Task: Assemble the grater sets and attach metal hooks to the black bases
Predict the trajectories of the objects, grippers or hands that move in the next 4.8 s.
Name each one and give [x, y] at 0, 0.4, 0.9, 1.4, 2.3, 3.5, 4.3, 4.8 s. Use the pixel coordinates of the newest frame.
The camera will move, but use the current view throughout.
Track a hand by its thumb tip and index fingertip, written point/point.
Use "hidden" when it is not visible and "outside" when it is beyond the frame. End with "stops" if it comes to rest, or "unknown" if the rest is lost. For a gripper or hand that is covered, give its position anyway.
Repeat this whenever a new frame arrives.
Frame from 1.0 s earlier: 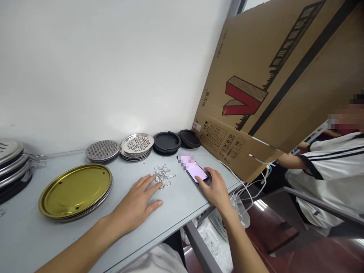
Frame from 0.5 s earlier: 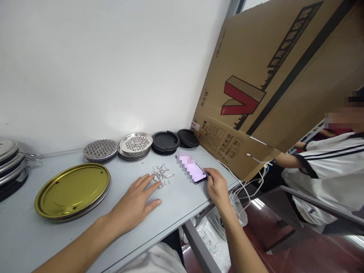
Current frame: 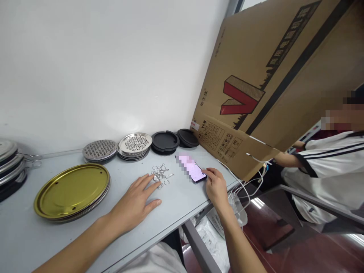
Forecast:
right hand: [210, 176]/[201, 172] [208, 174]/[200, 168] [201, 170]/[194, 165] [200, 169]/[194, 163] [202, 171]/[195, 165] [207, 173]/[198, 171] [207, 176]/[197, 173] [205, 176]/[194, 170]

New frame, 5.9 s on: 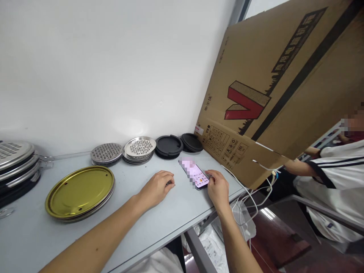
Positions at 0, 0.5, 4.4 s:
right hand: [213, 178]/[204, 172] [212, 179]/[202, 172] [131, 213]/[133, 184]

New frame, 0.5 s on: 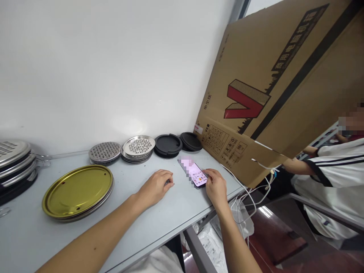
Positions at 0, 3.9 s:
right hand: [211, 178]/[201, 171] [129, 212]/[132, 184]

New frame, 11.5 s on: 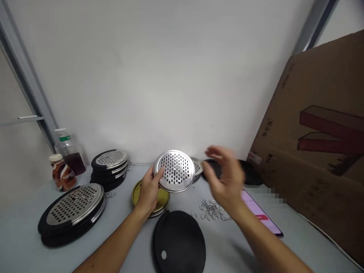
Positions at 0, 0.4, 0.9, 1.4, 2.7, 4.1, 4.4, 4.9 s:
perforated steel grater lid: [175, 171] [187, 174] [194, 175] [190, 185] [190, 167] stops
round gold metal tray: hidden [185, 182] [197, 182] [186, 190] [150, 195] [154, 196] stops
left hand: [164, 168]/[165, 164] [184, 191]/[185, 176] [190, 195]/[189, 175] [188, 194]/[185, 173] [147, 183]/[152, 173] [157, 198]/[164, 180] [158, 195]/[159, 189] [157, 185]/[156, 188]

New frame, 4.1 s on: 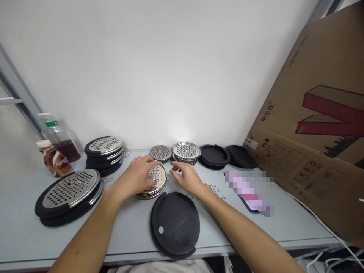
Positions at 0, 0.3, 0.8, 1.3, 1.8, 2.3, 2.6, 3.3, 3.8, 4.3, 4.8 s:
round black base: [175, 224] [175, 224] [175, 224] [175, 224] [175, 224] [175, 224] [175, 224] [165, 224] [161, 239] [164, 258] [165, 259]
thin spiked metal disc: [153, 177] [152, 177] [152, 178] [153, 178] [152, 168] [162, 151] stops
small metal hook: [189, 195] [189, 195] [189, 195] [189, 195] [189, 195] [189, 195] [189, 195] [197, 232] [182, 213] [175, 222] [172, 223]
left hand: [154, 181]/[161, 164] [154, 178]/[155, 172] [153, 169]/[153, 172] [152, 170]/[152, 172] [152, 157]/[152, 161] [166, 145]/[164, 142] [172, 163]/[171, 162] [163, 225]/[168, 207] [155, 218]/[159, 200] [169, 221]/[176, 219] [169, 227]/[175, 220]
right hand: [171, 171]/[168, 163] [163, 180]/[160, 173] [165, 179]/[161, 174] [166, 179]/[162, 169] [178, 165]/[174, 152] [197, 151]/[195, 144] [187, 176]/[185, 175] [198, 240]/[180, 195] [188, 216]/[177, 211] [187, 228]/[173, 218] [182, 232]/[168, 220]

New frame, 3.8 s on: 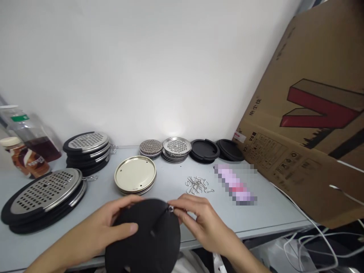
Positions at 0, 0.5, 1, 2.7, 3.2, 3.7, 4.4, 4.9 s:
round black base: [144, 239] [150, 257] [149, 259] [235, 143] [232, 145] [228, 147] [229, 151] [229, 151]
small metal hook: [171, 209] [164, 218] [160, 219] [171, 182] hidden hidden [165, 171] [166, 167]
left hand: [140, 217]/[146, 197] [155, 219]/[164, 216] [156, 224]/[162, 217] [175, 189]/[184, 185] [174, 194]/[182, 193] [172, 189]/[181, 185] [166, 173]/[171, 166] [161, 168]/[165, 164]
right hand: [175, 213]/[163, 208] [175, 224]/[160, 215] [168, 229]/[154, 218] [240, 146]/[244, 144] unknown

